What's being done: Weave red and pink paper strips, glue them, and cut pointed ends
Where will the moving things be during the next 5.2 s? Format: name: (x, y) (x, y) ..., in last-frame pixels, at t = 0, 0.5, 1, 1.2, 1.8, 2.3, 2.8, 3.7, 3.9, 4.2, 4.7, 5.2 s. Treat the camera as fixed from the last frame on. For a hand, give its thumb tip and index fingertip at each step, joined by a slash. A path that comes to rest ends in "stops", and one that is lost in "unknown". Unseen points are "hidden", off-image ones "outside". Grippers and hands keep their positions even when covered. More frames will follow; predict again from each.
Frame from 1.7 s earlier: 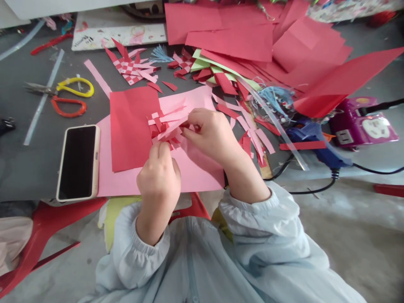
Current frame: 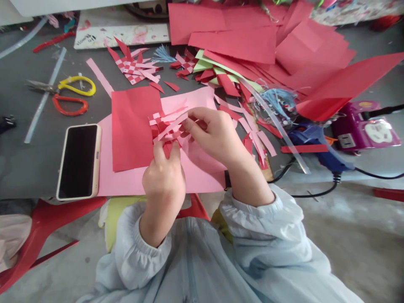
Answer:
left hand: (170, 160)/(174, 142) (173, 158)/(174, 140) (169, 160)/(169, 138) (169, 159)/(169, 140) (170, 158)/(174, 137) (170, 158)/(176, 138) (171, 161)/(170, 145) (167, 164)/(172, 152) (167, 165)/(172, 154) (169, 169)/(174, 153) (166, 169)/(174, 154) (155, 164)/(166, 153)
right hand: (184, 122)/(183, 131) (184, 109)/(180, 118) (185, 143)/(179, 130) (185, 134)/(179, 124) (187, 131)/(178, 118) (186, 132)/(176, 122) (188, 144)/(173, 125) (188, 130)/(177, 121) (191, 126)/(179, 116) (188, 131)/(176, 120) (186, 130)/(176, 119) (190, 126)/(177, 116)

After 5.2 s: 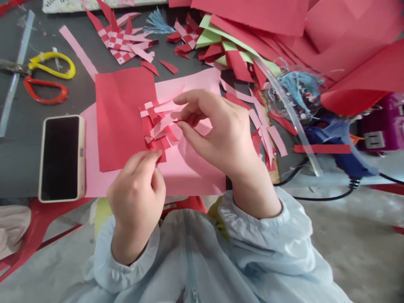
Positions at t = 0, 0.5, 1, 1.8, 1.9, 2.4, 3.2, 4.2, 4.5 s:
left hand: (146, 166)/(159, 151) (138, 162)/(150, 146) (132, 163)/(146, 147) (141, 163)/(156, 149) (145, 162)/(158, 150) (152, 162)/(166, 148) (155, 160)/(171, 141) (150, 164)/(160, 128) (149, 165)/(161, 135)
right hand: (187, 121)/(171, 109) (189, 122)/(174, 108) (189, 133)/(171, 121) (187, 137)/(169, 135) (186, 137)/(169, 136) (184, 138)/(170, 137) (180, 126)/(177, 131) (174, 141)/(169, 148) (175, 154)/(177, 155)

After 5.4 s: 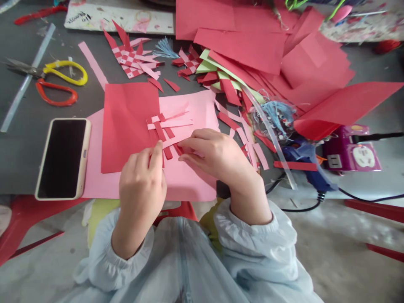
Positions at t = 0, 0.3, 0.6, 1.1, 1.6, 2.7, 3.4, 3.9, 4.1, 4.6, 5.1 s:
red and pink woven paper strips: (165, 133) (164, 132) (165, 133) (166, 133) (167, 132) (166, 148) (178, 186) (182, 195) stops
left hand: (152, 167)/(160, 144) (153, 167)/(161, 143) (154, 166)/(162, 143) (161, 165)/(167, 148) (162, 162)/(176, 141) (148, 184)/(161, 165) (165, 206)/(177, 200) (186, 206)/(196, 199) (199, 217)/(201, 209) (201, 227)/(208, 215) (199, 207)/(205, 219)
right hand: (181, 153)/(182, 152) (181, 151)/(181, 152) (181, 149)/(181, 154) (181, 148)/(182, 155) (192, 132)/(190, 138) (178, 168)/(177, 171) (198, 215)/(196, 213) (202, 227)/(202, 211) (209, 200)/(203, 198) (205, 198)/(200, 197) (202, 211)/(200, 209)

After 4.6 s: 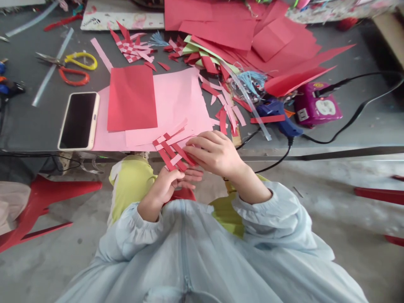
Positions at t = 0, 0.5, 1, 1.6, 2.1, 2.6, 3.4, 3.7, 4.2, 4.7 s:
red and pink woven paper strips: (172, 151) (171, 149) (173, 152) (174, 153) (175, 156) (173, 158) (181, 169) (168, 164) (156, 154) (157, 157)
left hand: (187, 173)/(194, 168) (186, 161)/(192, 172) (186, 165)/(198, 175) (179, 160)/(196, 174) (188, 165)/(195, 173) (187, 162)/(190, 158) (165, 166)/(173, 153) (171, 163)/(176, 162) (167, 155)/(173, 160) (168, 158)/(173, 165)
right hand: (190, 150)/(186, 152) (187, 159)/(186, 159) (187, 169)/(185, 160) (189, 158)/(187, 161) (188, 159)/(188, 162) (189, 159)/(185, 162) (188, 171)/(193, 173) (186, 169)/(180, 169) (186, 148)/(179, 147) (173, 152)/(170, 154)

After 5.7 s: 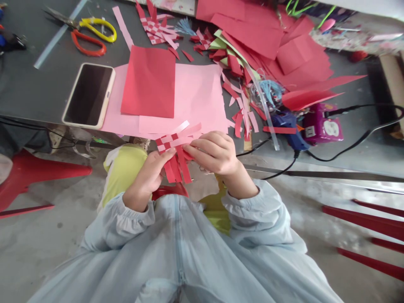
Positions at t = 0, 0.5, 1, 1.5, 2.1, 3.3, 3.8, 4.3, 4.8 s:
red and pink woven paper strips: (173, 150) (172, 152) (180, 162) (182, 160) (174, 149) (170, 152) (173, 149) (171, 144) (172, 144)
left hand: (178, 147)/(183, 151) (176, 146)/(178, 150) (185, 160)/(186, 166) (191, 162)/(189, 157) (177, 145)/(181, 146) (187, 159)/(183, 145) (186, 156)/(188, 150) (182, 150)/(188, 149) (183, 152)/(189, 156)
right hand: (192, 152)/(183, 154) (197, 148)/(194, 143) (187, 158)/(185, 145) (192, 149)/(189, 151) (212, 126)/(212, 111) (185, 139)/(193, 145) (188, 140)/(194, 152) (187, 136)/(189, 149) (190, 133)/(191, 150)

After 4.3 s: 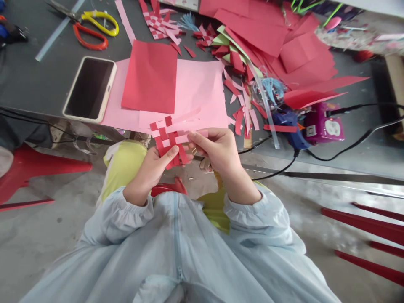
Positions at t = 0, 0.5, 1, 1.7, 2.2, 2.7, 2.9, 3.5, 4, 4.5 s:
red and pink woven paper strips: (170, 140) (171, 140) (172, 139) (176, 139) (176, 140) (184, 144) (179, 141) stops
left hand: (181, 145)/(187, 145) (182, 148)/(188, 152) (183, 148)/(189, 150) (186, 149)/(188, 148) (185, 148)/(186, 150) (176, 142)/(173, 143) (173, 138)/(170, 140) (171, 137)/(166, 139) (172, 138)/(166, 141) (174, 140)/(167, 140)
right hand: (186, 132)/(188, 145) (189, 128)/(190, 146) (192, 129)/(194, 144) (184, 136)/(194, 152) (184, 135)/(194, 151) (190, 141)/(199, 151) (190, 146)/(194, 148) (191, 141)/(185, 148) (189, 140)/(189, 151) (186, 144)/(190, 152)

